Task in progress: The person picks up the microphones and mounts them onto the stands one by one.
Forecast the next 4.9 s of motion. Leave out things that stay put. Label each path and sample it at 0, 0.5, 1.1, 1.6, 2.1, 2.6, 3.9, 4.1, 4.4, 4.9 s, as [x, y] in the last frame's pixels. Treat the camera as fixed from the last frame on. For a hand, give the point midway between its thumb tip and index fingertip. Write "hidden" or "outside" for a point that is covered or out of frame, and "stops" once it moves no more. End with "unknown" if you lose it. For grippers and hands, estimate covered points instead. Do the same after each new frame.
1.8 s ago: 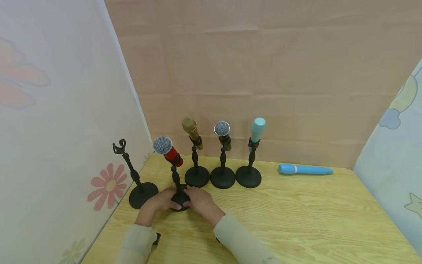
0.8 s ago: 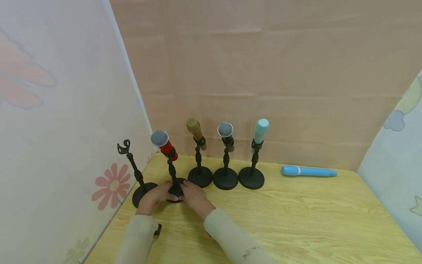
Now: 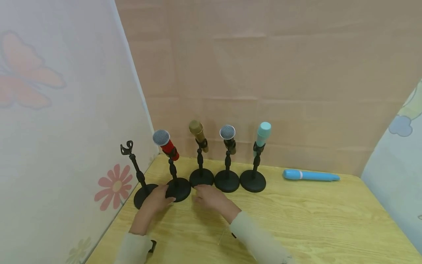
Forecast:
black microphone stand: [141, 179] [141, 180] [141, 180] [141, 180] [141, 181] [141, 182] [149, 194] [156, 198] [168, 201] [189, 204]
bright blue microphone: [309, 175] [309, 175] [309, 175] [309, 175] [310, 176] [310, 178] [312, 172] [306, 173] [299, 174] [291, 173]
left hand: [173, 195] [146, 202] [149, 197] [149, 198] unknown
right hand: [197, 198] [246, 195] [292, 186] [309, 182] [313, 179] [315, 180] [308, 176] [300, 177] [292, 178] [281, 178]

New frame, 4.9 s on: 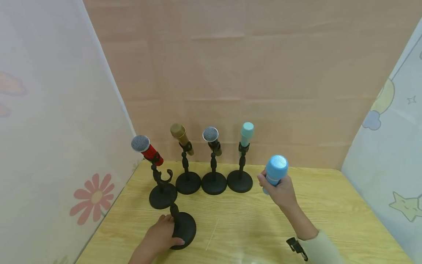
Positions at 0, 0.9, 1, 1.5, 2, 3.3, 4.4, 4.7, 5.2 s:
black microphone stand: [175, 210] [195, 213] [197, 213] [210, 212] [221, 211] [229, 211] stops
bright blue microphone: [274, 173] [257, 173] [256, 173] [251, 169] [241, 159] [235, 170] stops
left hand: [181, 234] [202, 236] [204, 236] [215, 236] [223, 234] [231, 235] [230, 222] [232, 212] [234, 210]
right hand: [265, 178] [247, 177] [246, 177] [239, 172] [230, 163] [224, 170] [238, 192] [236, 212] [232, 224]

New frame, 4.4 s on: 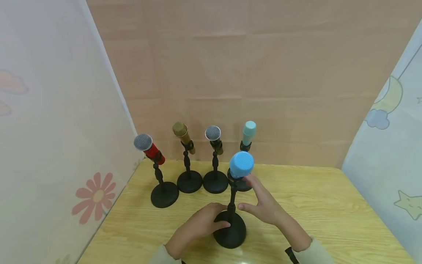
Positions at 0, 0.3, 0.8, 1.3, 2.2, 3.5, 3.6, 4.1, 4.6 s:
black microphone stand: [231, 209] [232, 210] [232, 209] [232, 209] [232, 213] [232, 212] [232, 212] [241, 204] [250, 198]
bright blue microphone: [240, 167] [240, 167] [241, 167] [240, 167] [240, 178] [239, 184] [239, 184] [250, 176] [261, 168]
left hand: [233, 220] [235, 211] [237, 209] [239, 210] [238, 211] [232, 227] [230, 232] [240, 226] [249, 218]
right hand: [241, 191] [238, 210] [235, 223] [236, 231] [238, 233] [236, 232] [236, 232] [246, 226] [254, 220]

